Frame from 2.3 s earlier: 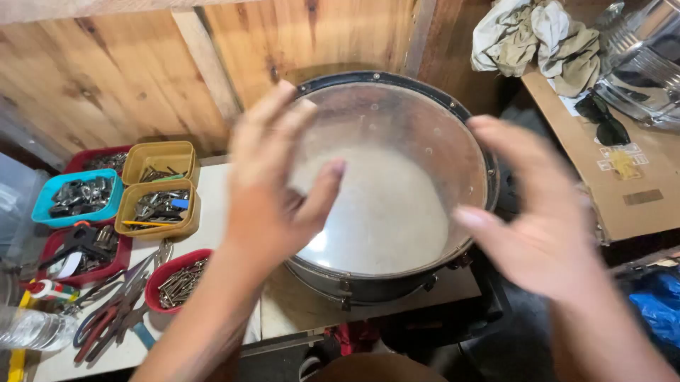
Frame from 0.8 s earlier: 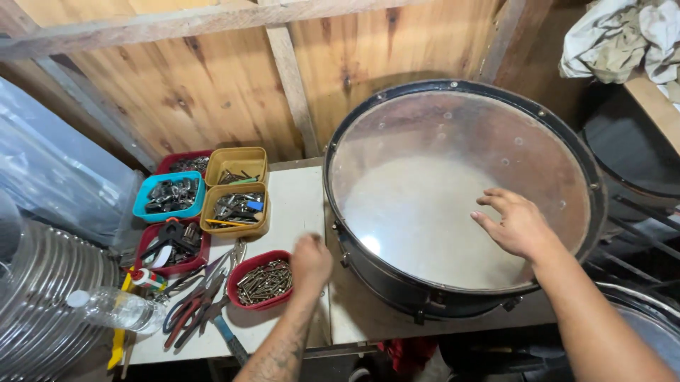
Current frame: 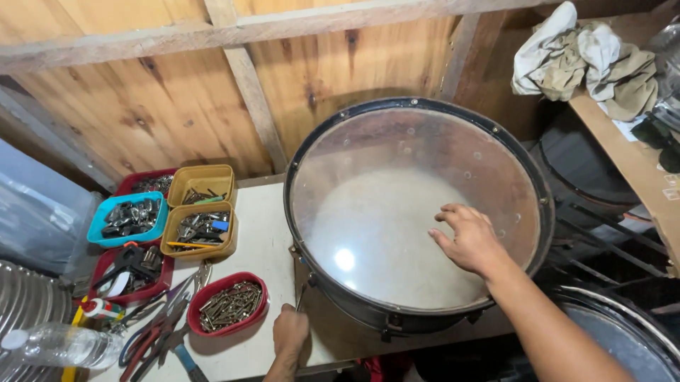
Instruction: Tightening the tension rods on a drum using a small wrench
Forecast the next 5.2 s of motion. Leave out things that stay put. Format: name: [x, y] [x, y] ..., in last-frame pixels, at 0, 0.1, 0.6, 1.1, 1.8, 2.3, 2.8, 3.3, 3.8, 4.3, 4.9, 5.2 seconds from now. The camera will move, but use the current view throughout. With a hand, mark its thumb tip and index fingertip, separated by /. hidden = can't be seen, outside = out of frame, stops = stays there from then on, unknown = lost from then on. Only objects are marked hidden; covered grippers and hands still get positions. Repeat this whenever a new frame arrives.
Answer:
small silver wrench: [300, 299] [297, 303] [301, 313] [293, 280] [290, 258] [286, 254] [286, 259] [290, 258] [286, 258] [283, 256] [286, 283] [287, 265]
left hand: [296, 320]/[295, 317] [296, 318]/[297, 319] [305, 317]/[307, 314] [295, 265]/[297, 263] [290, 262]/[294, 268] [288, 261]/[279, 253] [280, 263]/[278, 283] [287, 258]/[299, 266] [290, 272]/[287, 264] [282, 259]/[277, 271] [290, 255]/[300, 268] [298, 265]/[295, 280]

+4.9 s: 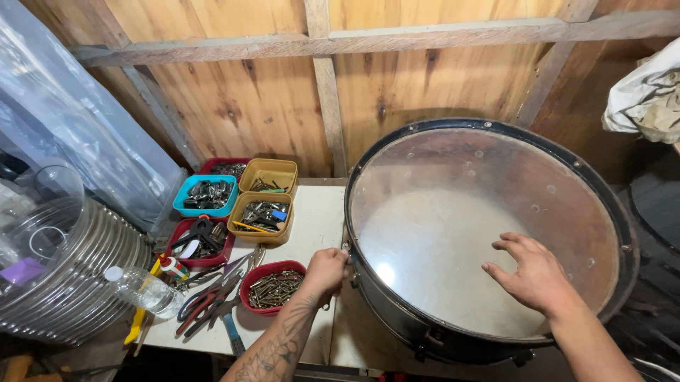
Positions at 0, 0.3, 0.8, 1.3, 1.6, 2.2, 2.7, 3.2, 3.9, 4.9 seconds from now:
small silver wrench: [337, 276] [341, 258] [339, 247] [338, 259] [342, 277] [341, 254] [338, 247] [340, 271] [343, 248] [351, 318]
left hand: [344, 250]/[352, 265] [351, 261]/[346, 274] [330, 260]/[328, 253] [339, 259]/[347, 269] [344, 259]/[353, 265] [353, 264]/[348, 265] [339, 262]/[332, 250] [345, 254]/[354, 261] [346, 273]/[346, 273] [355, 322]/[355, 331]
right hand: [487, 266]/[494, 247] [487, 266]/[493, 248] [488, 264]/[494, 247] [488, 266]/[495, 248] [488, 265]/[495, 248] [488, 265]/[496, 246] [486, 264]/[495, 246] [487, 263]/[494, 246] [488, 263]/[494, 246] [493, 289]/[496, 284]

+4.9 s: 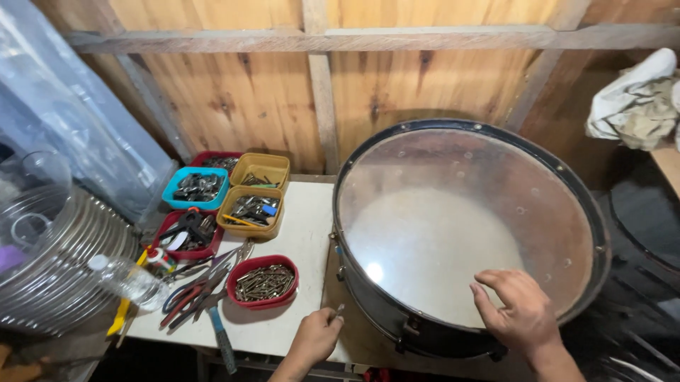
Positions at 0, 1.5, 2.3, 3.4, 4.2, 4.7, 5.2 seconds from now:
black drum with clear head: [467, 236] [467, 236] [467, 236] [443, 229] [424, 222] [406, 212] [437, 208]
small silver wrench: [336, 313] [545, 285] outside [543, 324] [537, 358] hidden hidden
left hand: [340, 317]/[340, 326] [553, 293]/[539, 307] outside/[522, 370] [439, 306]/[420, 324] [453, 327]/[419, 320] [465, 306]/[419, 304] [469, 273]/[422, 275]
right hand: [473, 286]/[476, 281] [581, 226]/[601, 223] outside [528, 331]/[527, 324] [528, 354]/[527, 361] [507, 343]/[487, 345] [533, 344]/[513, 336]

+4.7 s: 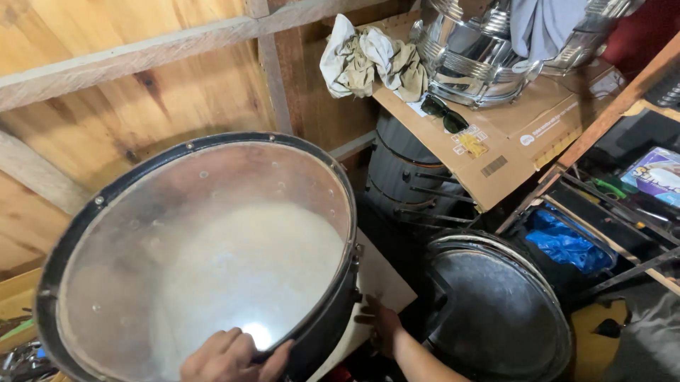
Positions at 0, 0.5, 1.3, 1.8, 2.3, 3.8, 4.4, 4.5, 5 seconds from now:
black drum with clear head: [200, 265] [208, 261] [219, 269] [221, 272] [232, 268] [233, 246] [240, 243] [243, 239] [248, 240]
small silver wrench: hidden hidden hidden hidden hidden [344, 289] [379, 353] [362, 348] [347, 350]
left hand: [286, 332]/[237, 373] [257, 315]/[205, 357] outside outside [286, 362]/outside [169, 357]/[150, 349] [272, 351]/[276, 312] [271, 336]/[282, 305] [285, 332]/[266, 312]
right hand: [370, 297]/[360, 308] [376, 295]/[361, 299] [376, 315]/[368, 300] [381, 321]/[378, 302] [394, 300]/[381, 307] [324, 294]/[329, 298] [378, 356]/[370, 355] [363, 353]/[353, 352] [332, 336]/[326, 351]

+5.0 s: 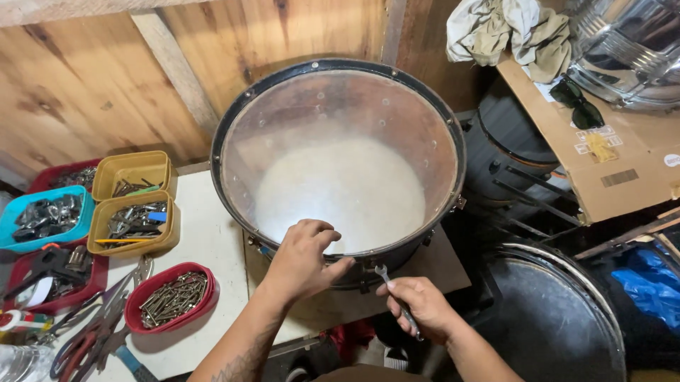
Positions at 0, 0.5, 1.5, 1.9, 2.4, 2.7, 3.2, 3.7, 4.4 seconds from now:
black drum with clear head: [338, 172] [337, 172] [337, 175] [333, 174] [324, 172] [321, 171] [314, 171] stops
small silver wrench: [398, 300] [395, 279] [394, 302] [389, 292] [358, 299] [371, 349] outside [377, 363] [392, 280]
left hand: [351, 262]/[337, 240] [349, 260]/[341, 246] [352, 261]/[328, 265] [352, 261]/[330, 263] [349, 260]/[329, 261] [347, 260]/[331, 260] [340, 260]/[331, 262] stops
right hand: [388, 283]/[378, 295] [390, 278]/[388, 289] [382, 280]/[375, 292] [382, 277]/[376, 290] [368, 275]/[355, 279] [379, 319]/[363, 322] [390, 368]/[382, 361] [380, 349]/[369, 346] [394, 286]/[390, 292]

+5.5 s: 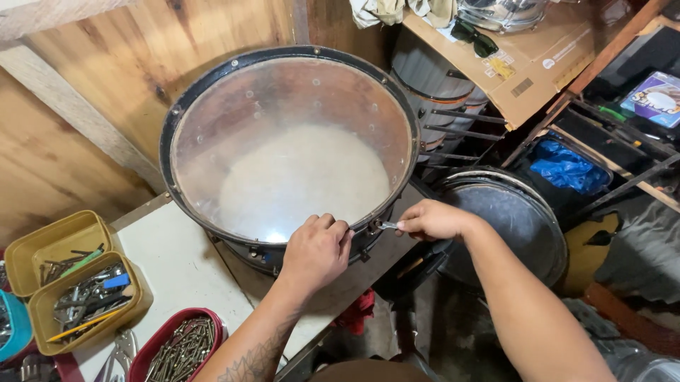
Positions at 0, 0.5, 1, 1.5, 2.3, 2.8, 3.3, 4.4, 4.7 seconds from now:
small silver wrench: [392, 226] [392, 232] [393, 250] [389, 258] [370, 260] [387, 236] [387, 236] [387, 234] [385, 229]
right hand: [400, 228]/[399, 235] [394, 231]/[392, 242] [386, 238]/[378, 245] [383, 237]/[377, 254] [372, 246]/[360, 253] [390, 239]/[385, 250] [388, 235]/[382, 248] [391, 237]/[386, 251] [389, 231]/[388, 247]

